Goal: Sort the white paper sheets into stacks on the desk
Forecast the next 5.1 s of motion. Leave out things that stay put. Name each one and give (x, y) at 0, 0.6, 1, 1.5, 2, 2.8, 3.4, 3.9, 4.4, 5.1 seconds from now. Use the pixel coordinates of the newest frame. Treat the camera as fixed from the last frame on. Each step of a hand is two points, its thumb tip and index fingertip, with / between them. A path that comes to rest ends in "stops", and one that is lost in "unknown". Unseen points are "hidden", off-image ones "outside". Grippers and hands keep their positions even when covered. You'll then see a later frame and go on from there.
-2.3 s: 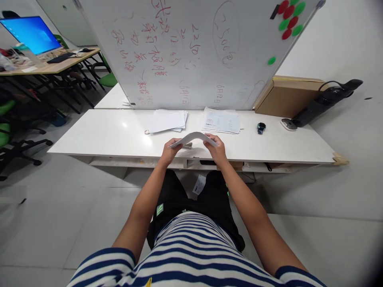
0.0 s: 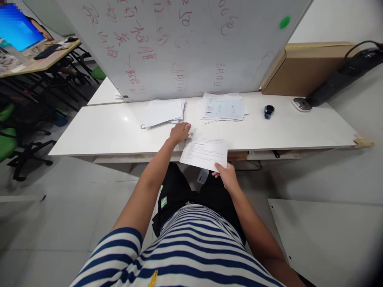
printed white paper set: (205, 152) (204, 153) (204, 153) (214, 149) (227, 145) (218, 151) (195, 126) (213, 105) (224, 106) (224, 106)
left hand: (190, 125)/(190, 127) (191, 128)/(192, 127) (190, 127)/(191, 127) (186, 122)/(188, 125) (186, 123)/(189, 126) (189, 125)/(189, 131) (189, 135)/(188, 129) (191, 129)/(189, 129) (190, 129)/(189, 129) (179, 117)/(176, 112)
right hand: (215, 164)/(215, 164) (215, 162)/(216, 163) (215, 163)/(216, 163) (225, 163)/(226, 165) (238, 163)/(239, 165) (230, 166)/(231, 167) (213, 141)/(218, 137) (231, 113)/(235, 112) (234, 124)/(247, 114) (229, 132)/(234, 127)

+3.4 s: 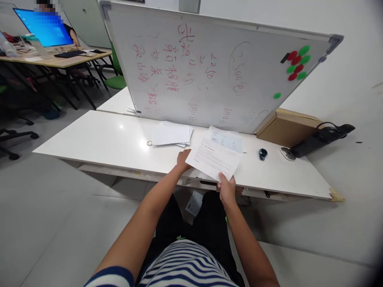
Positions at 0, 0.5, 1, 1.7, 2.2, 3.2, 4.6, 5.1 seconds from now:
printed white paper set: (213, 159) (230, 136) (270, 150) stops
white and pale blue paper set: (171, 134) (171, 134) (171, 134) (171, 134) (175, 133) (174, 135) (210, 158) (213, 160)
left hand: (195, 160)/(195, 154) (198, 156)/(196, 154) (197, 155)/(195, 154) (189, 142)/(187, 136) (172, 144)/(175, 140) (176, 147)/(174, 142) (221, 177)/(217, 179) (229, 181)/(221, 171)
right hand: (221, 172)/(224, 169) (235, 149)/(238, 148) (237, 159)/(249, 153) (232, 166)/(236, 161) (232, 165)/(236, 161) unknown

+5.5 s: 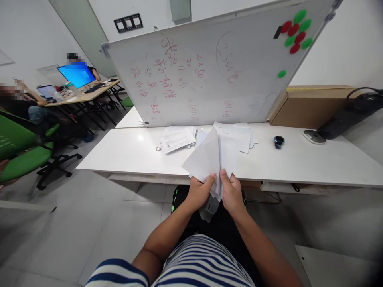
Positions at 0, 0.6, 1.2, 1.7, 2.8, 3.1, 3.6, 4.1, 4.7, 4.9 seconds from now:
white and pale blue paper set: (202, 157) (194, 155) (208, 158) (207, 161) (189, 168) (166, 164) (164, 177) (166, 179) (155, 182) (153, 183)
blank white paper sheet: (228, 157) (234, 154) (240, 153) (235, 155) (213, 166) (208, 168) (211, 175) (205, 178) (230, 128) (210, 125)
left hand: (214, 172)/(214, 169) (203, 170)/(198, 167) (218, 178)/(212, 169) (218, 181)/(212, 169) (199, 180)/(194, 173) (167, 176)/(162, 172) (161, 185)/(162, 184) (168, 186)/(167, 186) (160, 191)/(159, 192) (158, 192)/(156, 192)
right hand: (223, 169)/(216, 165) (232, 165)/(230, 164) (219, 176)/(215, 176) (224, 177)/(223, 190) (213, 180)/(210, 186) (212, 179)/(208, 178) (218, 177)/(216, 173) (212, 178)/(210, 175) (229, 137)/(233, 133) (208, 133)/(210, 129)

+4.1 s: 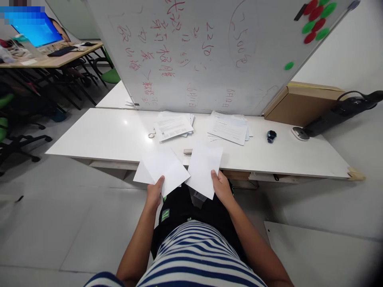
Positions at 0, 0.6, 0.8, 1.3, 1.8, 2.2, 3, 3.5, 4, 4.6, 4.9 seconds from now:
white and pale blue paper set: (162, 169) (150, 172) (148, 173) (136, 176) (221, 191) (228, 200) (219, 191) (222, 184) (229, 185) (226, 156) (229, 147)
blank white paper sheet: (204, 169) (234, 119) (213, 114) (168, 126) stops
left hand: (164, 177)/(162, 177) (154, 182)/(152, 182) (152, 182)/(149, 182) (142, 191)/(136, 188) (203, 186)/(202, 184) (210, 194)/(207, 191) (200, 187)/(206, 186) (208, 181)/(212, 179) (205, 191)/(196, 172) (210, 163)/(208, 158) (212, 155)/(212, 152)
right hand: (212, 170)/(209, 167) (232, 129)/(236, 124) (211, 122)/(213, 118) (174, 133)/(185, 130) (245, 177)/(226, 170) (261, 188)/(248, 185) (246, 183)/(239, 181) (242, 189)/(236, 183) (248, 189)/(245, 182) (255, 158)/(252, 150) (245, 153)/(264, 147)

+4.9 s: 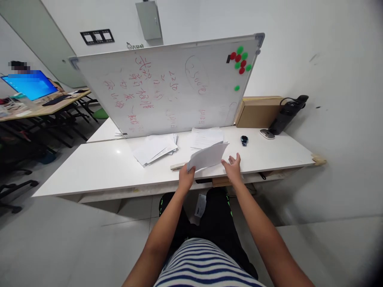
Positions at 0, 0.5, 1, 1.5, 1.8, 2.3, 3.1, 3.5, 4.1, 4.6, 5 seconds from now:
white and pale blue paper set: (207, 156) (205, 160) (205, 162) (205, 161) (213, 166) (206, 177) (201, 188) (202, 188) (202, 185) (202, 186) (210, 187)
left hand: (195, 166)/(194, 164) (192, 169)/(194, 165) (194, 164)/(193, 163) (196, 164)/(195, 163) (195, 165)/(193, 161) (183, 152)/(185, 154) (189, 153)/(186, 154) (189, 153)/(186, 155) (191, 155)/(188, 156) (192, 157)/(188, 152) unknown
right hand: (222, 159)/(237, 151) (218, 157)/(225, 146) (217, 159)/(216, 155) (215, 165)/(214, 165) (226, 173)/(225, 172) (219, 182)/(218, 179) (212, 193)/(213, 189) (214, 191)/(214, 188) (214, 189)/(214, 186) (214, 189)/(214, 186) (221, 192)/(222, 188)

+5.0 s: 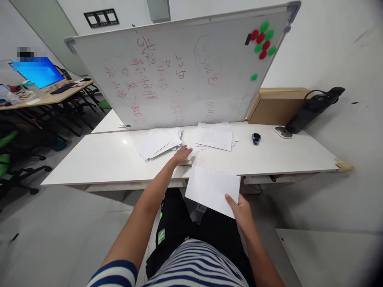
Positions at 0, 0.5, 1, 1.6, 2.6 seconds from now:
white and pale blue paper set: (214, 190) (225, 187) (224, 188) (227, 174) (213, 140)
right hand: (226, 195)/(226, 191) (242, 196)/(240, 190) (239, 196)/(239, 190) (239, 180)/(241, 176) (209, 160)/(215, 147)

